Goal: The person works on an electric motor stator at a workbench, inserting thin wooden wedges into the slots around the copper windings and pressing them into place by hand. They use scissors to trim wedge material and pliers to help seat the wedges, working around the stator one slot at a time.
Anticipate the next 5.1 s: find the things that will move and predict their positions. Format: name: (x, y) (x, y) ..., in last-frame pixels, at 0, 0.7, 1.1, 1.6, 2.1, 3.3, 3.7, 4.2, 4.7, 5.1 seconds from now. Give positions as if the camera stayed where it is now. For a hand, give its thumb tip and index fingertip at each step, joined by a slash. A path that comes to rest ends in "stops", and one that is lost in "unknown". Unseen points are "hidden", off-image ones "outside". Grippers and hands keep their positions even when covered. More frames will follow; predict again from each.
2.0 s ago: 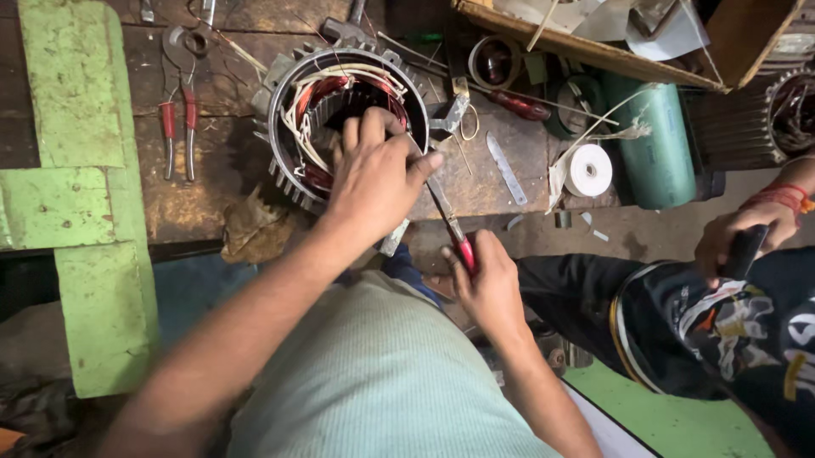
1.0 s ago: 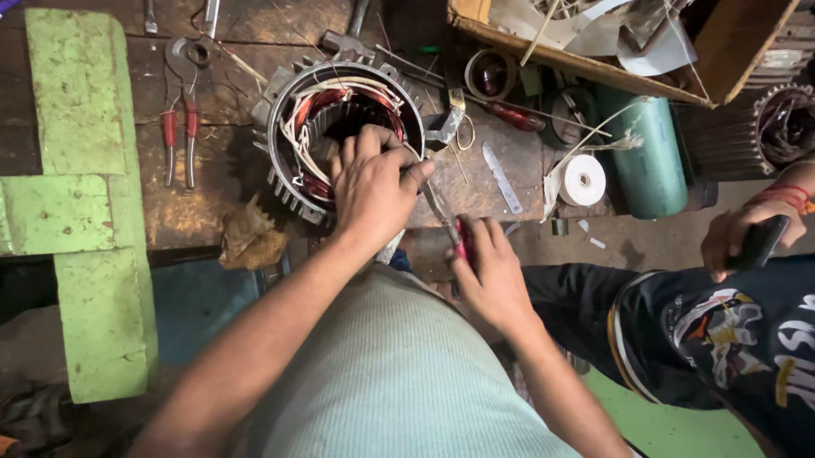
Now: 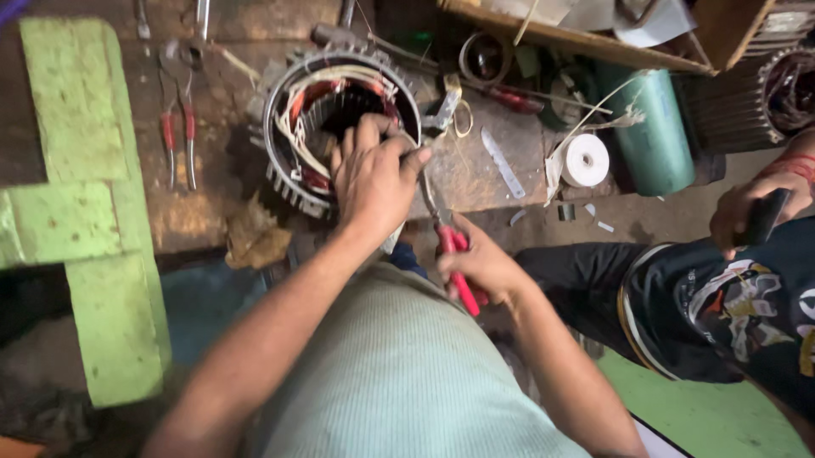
red-handled cutting pliers: (451, 248) (454, 240) (451, 225) (489, 212) hidden (477, 134) stops
left hand: (429, 153)/(410, 151) (430, 152)/(412, 152) (432, 154)/(410, 153) (425, 180)/(394, 153) (425, 208)/(376, 176) (377, 187)/(359, 178) (374, 180)/(363, 180) (371, 179)/(359, 179) (355, 192)/(349, 180) (361, 193)/(352, 181)
right hand: (430, 262)/(434, 229) (442, 256)/(453, 249) (436, 237)/(456, 231) (482, 226)/(501, 218) (452, 107)/(446, 86) (389, 179)/(376, 162) (404, 164)/(390, 160) (386, 169)/(383, 160) (383, 180)/(377, 167) (381, 181)/(370, 168)

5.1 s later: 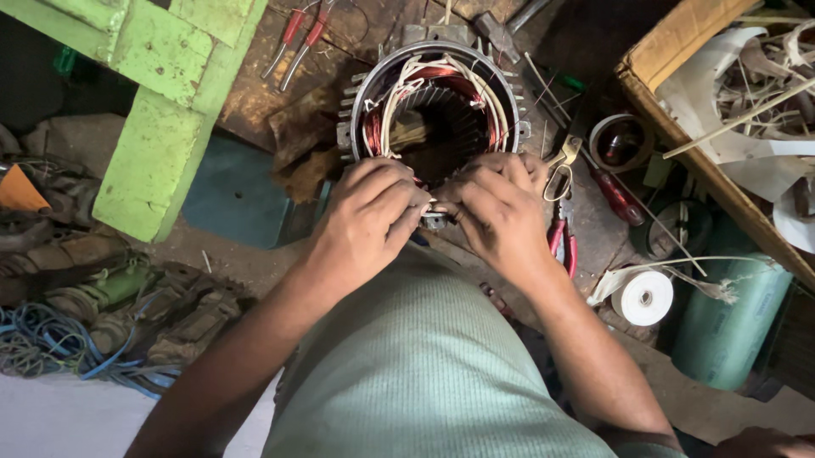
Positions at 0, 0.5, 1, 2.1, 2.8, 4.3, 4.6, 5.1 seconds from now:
motor stator with copper windings: (433, 126) (433, 126) (433, 126) (433, 126) (433, 129) (432, 88) stops
left hand: (423, 211)/(423, 196) (443, 202)/(451, 189) (459, 209)/(459, 181) (419, 196)/(438, 174) (393, 212)/(362, 179) (229, 80)/(247, 63) (398, 166)/(419, 155) (460, 170)/(456, 157)
right hand: (449, 208)/(447, 191) (486, 199)/(490, 188) (487, 198)/(492, 183) (495, 201)/(463, 181) (513, 240)/(524, 216) (784, 193)/outside (534, 155)/(534, 136) (472, 189)/(476, 177)

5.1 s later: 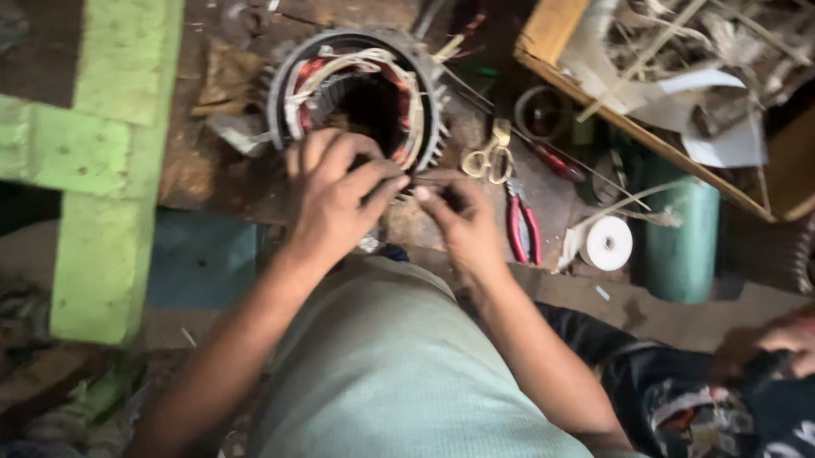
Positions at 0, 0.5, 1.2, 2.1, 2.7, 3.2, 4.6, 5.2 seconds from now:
brass-handled scissors: (498, 137) (498, 137) (498, 137) (498, 137) (487, 128) (483, 197) (486, 171) (486, 171)
thin pale wedge strip: (493, 182) (493, 182) (481, 194) (407, 229) (535, 163) (506, 159) (523, 263) hidden
left hand: (402, 182)/(395, 171) (360, 220)/(346, 211) (347, 219)/(339, 211) (395, 239)/(397, 226) (496, 178)/(492, 171) (484, 160)/(472, 144) (485, 271)/(501, 266) (341, 167)/(348, 144)
right hand: (419, 194)/(420, 182) (484, 182)/(497, 179) (508, 220)/(516, 206) (443, 228)/(436, 230) (459, 146)/(474, 114) (470, 215)/(489, 201) (518, 238)/(496, 246) (376, 185)/(365, 161)

